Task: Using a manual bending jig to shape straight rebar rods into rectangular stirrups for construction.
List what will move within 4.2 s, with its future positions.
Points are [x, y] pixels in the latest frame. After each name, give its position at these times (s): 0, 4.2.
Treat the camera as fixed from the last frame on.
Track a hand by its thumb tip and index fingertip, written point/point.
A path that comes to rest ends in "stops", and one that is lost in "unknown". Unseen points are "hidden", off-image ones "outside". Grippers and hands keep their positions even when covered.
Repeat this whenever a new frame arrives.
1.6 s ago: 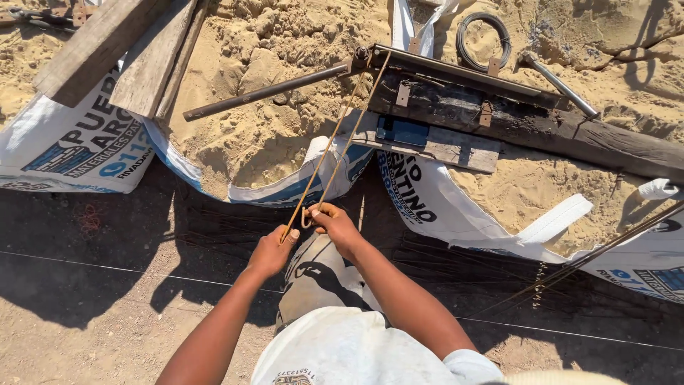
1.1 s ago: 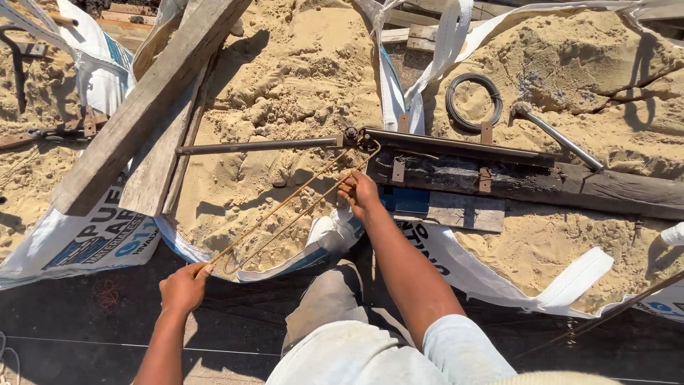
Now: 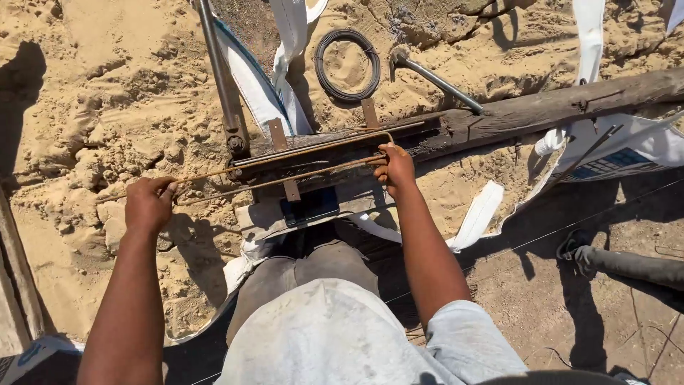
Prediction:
bent rebar stirrup: [283, 169] [390, 147]
right hand: [386, 145]/[378, 150] [406, 139]/[403, 137]

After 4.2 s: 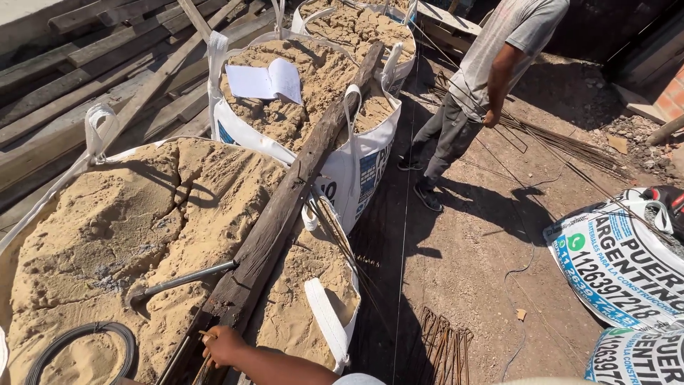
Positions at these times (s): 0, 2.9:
bent rebar stirrup: [199, 358] outside
right hand: [203, 338]/[204, 334] [222, 302]/[226, 305]

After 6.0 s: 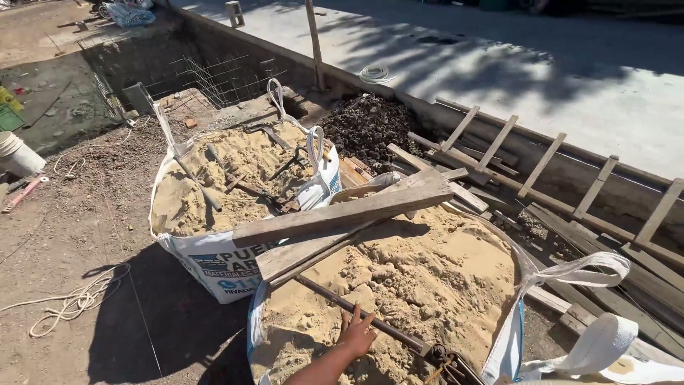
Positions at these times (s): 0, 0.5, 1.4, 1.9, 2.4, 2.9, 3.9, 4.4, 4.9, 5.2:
bending jig steel lever handle: [358, 312] [414, 268] [487, 311] stops
left hand: [375, 334]/[375, 312] [424, 309]/[431, 294] outside/[420, 382] [433, 361]/[441, 360] [439, 351]/[435, 352] [441, 356]/[426, 352] [434, 356]/[422, 355] stops

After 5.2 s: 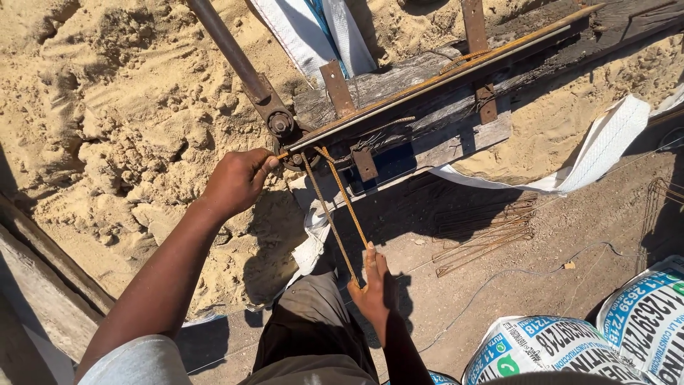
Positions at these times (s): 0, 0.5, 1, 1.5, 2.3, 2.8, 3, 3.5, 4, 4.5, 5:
bent rebar stirrup: [340, 219] [345, 219] [358, 216] [356, 250] [355, 241] [342, 259] [399, 299] [499, 308] [462, 268] outside hidden
bending jig steel lever handle: [230, 51] [230, 51] [156, 86] [247, 253] [145, 188] [239, 8] stops
left hand: [278, 163]/[266, 178] [264, 148]/[266, 153] [33, 51]/[15, 84] [247, 310]/[224, 314] [142, 251]/[102, 245] [286, 232]/[362, 227] [420, 344]/[416, 284] [590, 373]/[596, 356] [456, 356]/[446, 313] outside [313, 280]/[302, 275]
right hand: [351, 280]/[373, 247] [364, 274]/[376, 244] [359, 271]/[379, 234] [352, 279]/[367, 231] [356, 273]/[373, 237] [337, 298]/[383, 266] [399, 314]/[409, 277] [444, 334]/[477, 320] [469, 354]/[487, 336] [484, 322]/[471, 294] [532, 248]/[532, 228]

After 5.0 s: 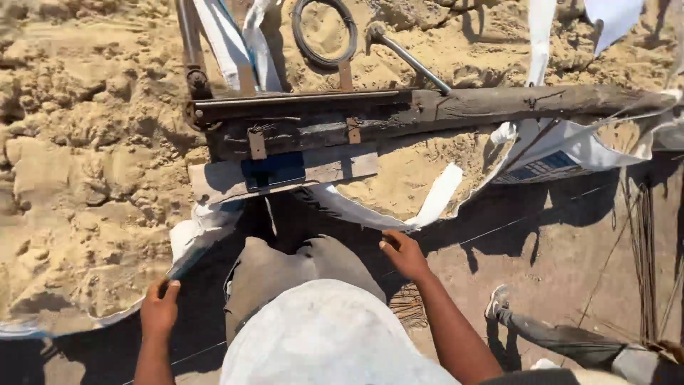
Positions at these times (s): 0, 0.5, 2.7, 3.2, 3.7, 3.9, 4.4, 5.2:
straight rebar rod: hidden [508, 171] [307, 125] [346, 100] [347, 105] [363, 116] [363, 149] [371, 147]
left hand: [176, 282]/[166, 282] [230, 239]/[219, 229] [193, 105]/[190, 102] [173, 116]/[169, 111] [147, 107]/[136, 100] [161, 101]/[155, 94] [171, 88]/[144, 67] [174, 89]/[168, 90]
right hand: [381, 243]/[385, 232] [482, 197]/[487, 195] [435, 97]/[441, 97] [450, 89]/[453, 89] [470, 115]/[481, 118] [469, 130]/[472, 132] [433, 178]/[433, 185] [425, 160]/[431, 169]

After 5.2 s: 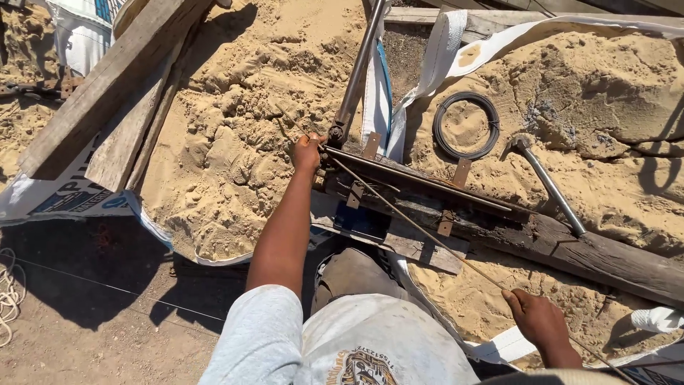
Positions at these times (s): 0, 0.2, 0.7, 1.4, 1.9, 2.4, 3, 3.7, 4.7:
straight rebar rod: [449, 251] [412, 258] [449, 239] [435, 230] [431, 239] [371, 201] [436, 250] [414, 252] [424, 262]
left hand: [314, 136]/[312, 134] [316, 134]/[321, 136] [316, 136]/[316, 134] [301, 128]/[301, 123] [308, 128]/[311, 125] [306, 123]/[306, 117] [311, 131]/[307, 124] [319, 139]/[319, 137] [315, 142]/[320, 139]
right hand: [504, 295]/[509, 308] [462, 329]/[462, 343] [487, 264]/[490, 279] [488, 267]/[492, 275] [460, 266]/[466, 274] [422, 270]/[425, 278] [546, 358]/[548, 351] [431, 271]/[437, 291] [431, 284]/[438, 294]

